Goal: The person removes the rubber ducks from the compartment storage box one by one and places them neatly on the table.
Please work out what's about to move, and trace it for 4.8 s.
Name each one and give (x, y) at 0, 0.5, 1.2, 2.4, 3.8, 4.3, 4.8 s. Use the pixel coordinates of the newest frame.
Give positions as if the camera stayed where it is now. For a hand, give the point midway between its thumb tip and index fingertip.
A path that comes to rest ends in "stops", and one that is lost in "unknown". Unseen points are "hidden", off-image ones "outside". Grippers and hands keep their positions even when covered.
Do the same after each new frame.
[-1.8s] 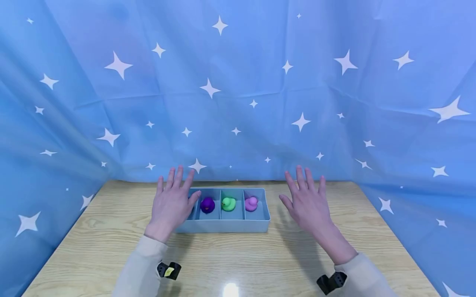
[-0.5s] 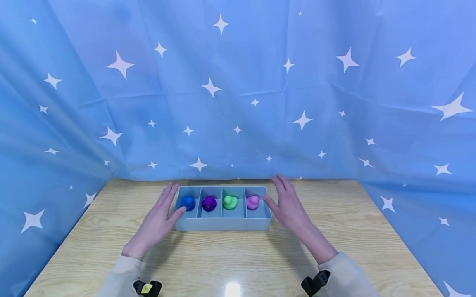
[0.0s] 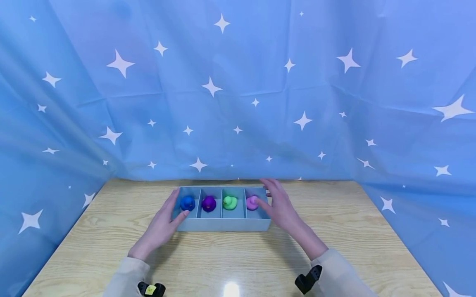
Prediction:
pink rubber duck: (252, 203) (252, 203) (252, 203) (253, 207) (253, 207) (254, 200) (262, 189)
right hand: (263, 190) (257, 196) (255, 197) (256, 207) (255, 209) (258, 200) (267, 188)

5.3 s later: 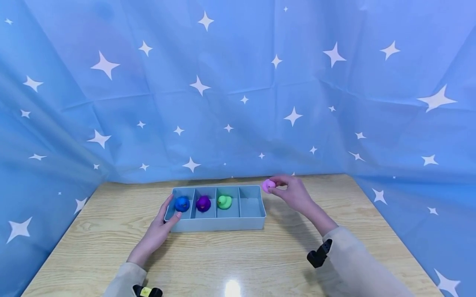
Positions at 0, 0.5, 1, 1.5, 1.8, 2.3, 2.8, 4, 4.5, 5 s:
pink rubber duck: (269, 186) (275, 199) (275, 203) stops
right hand: (274, 187) (282, 198) (282, 203) (281, 204) (281, 205) (284, 190) (270, 181) (230, 192) (224, 193) (226, 197)

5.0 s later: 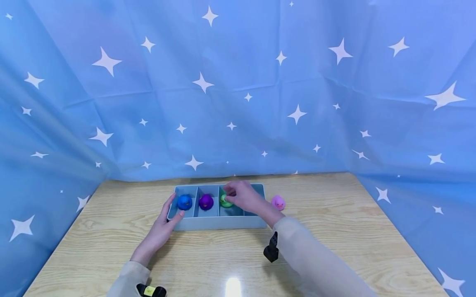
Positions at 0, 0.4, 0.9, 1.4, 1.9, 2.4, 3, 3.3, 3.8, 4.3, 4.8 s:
green rubber duck: (225, 201) (225, 201) (225, 206) (226, 207) (226, 205) (227, 201) (240, 198) (258, 196) (283, 194) (297, 201) (300, 206)
right hand: (229, 195) (230, 199) (230, 204) (229, 207) (230, 204) (232, 200) (248, 197) (265, 195) (291, 193) (305, 201) (307, 206)

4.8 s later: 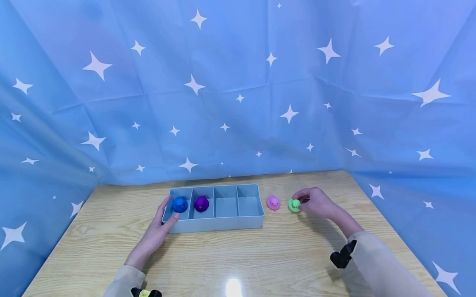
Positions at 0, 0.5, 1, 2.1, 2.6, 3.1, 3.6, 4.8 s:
right hand: (301, 205) (298, 203) (296, 201) (295, 191) (285, 181) (256, 182) (230, 184) (202, 198)

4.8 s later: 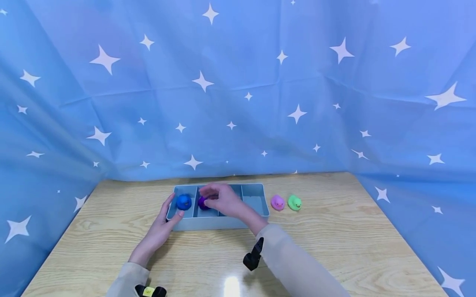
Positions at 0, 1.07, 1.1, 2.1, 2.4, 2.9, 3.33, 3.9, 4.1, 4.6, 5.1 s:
purple rubber duck: (204, 202) (205, 202) (204, 202) (203, 204) (202, 204) (201, 202) (201, 201) (201, 196) (204, 195) (217, 195) (238, 198)
right hand: (207, 197) (209, 200) (209, 200) (206, 205) (206, 205) (204, 203) (204, 199) (206, 194) (209, 194) (222, 194) (244, 197)

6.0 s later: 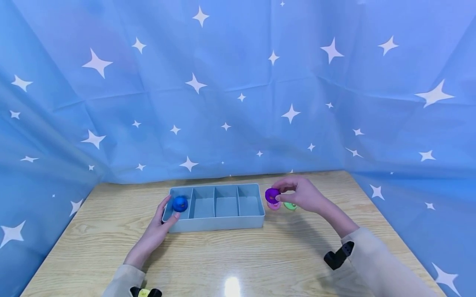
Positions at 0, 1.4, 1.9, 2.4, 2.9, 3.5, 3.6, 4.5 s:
purple rubber duck: (273, 196) (309, 196) (318, 198) (320, 199) (314, 202) (308, 203) stops
right hand: (281, 194) (317, 195) (326, 196) (329, 198) (322, 202) (316, 202) (316, 202) (311, 200)

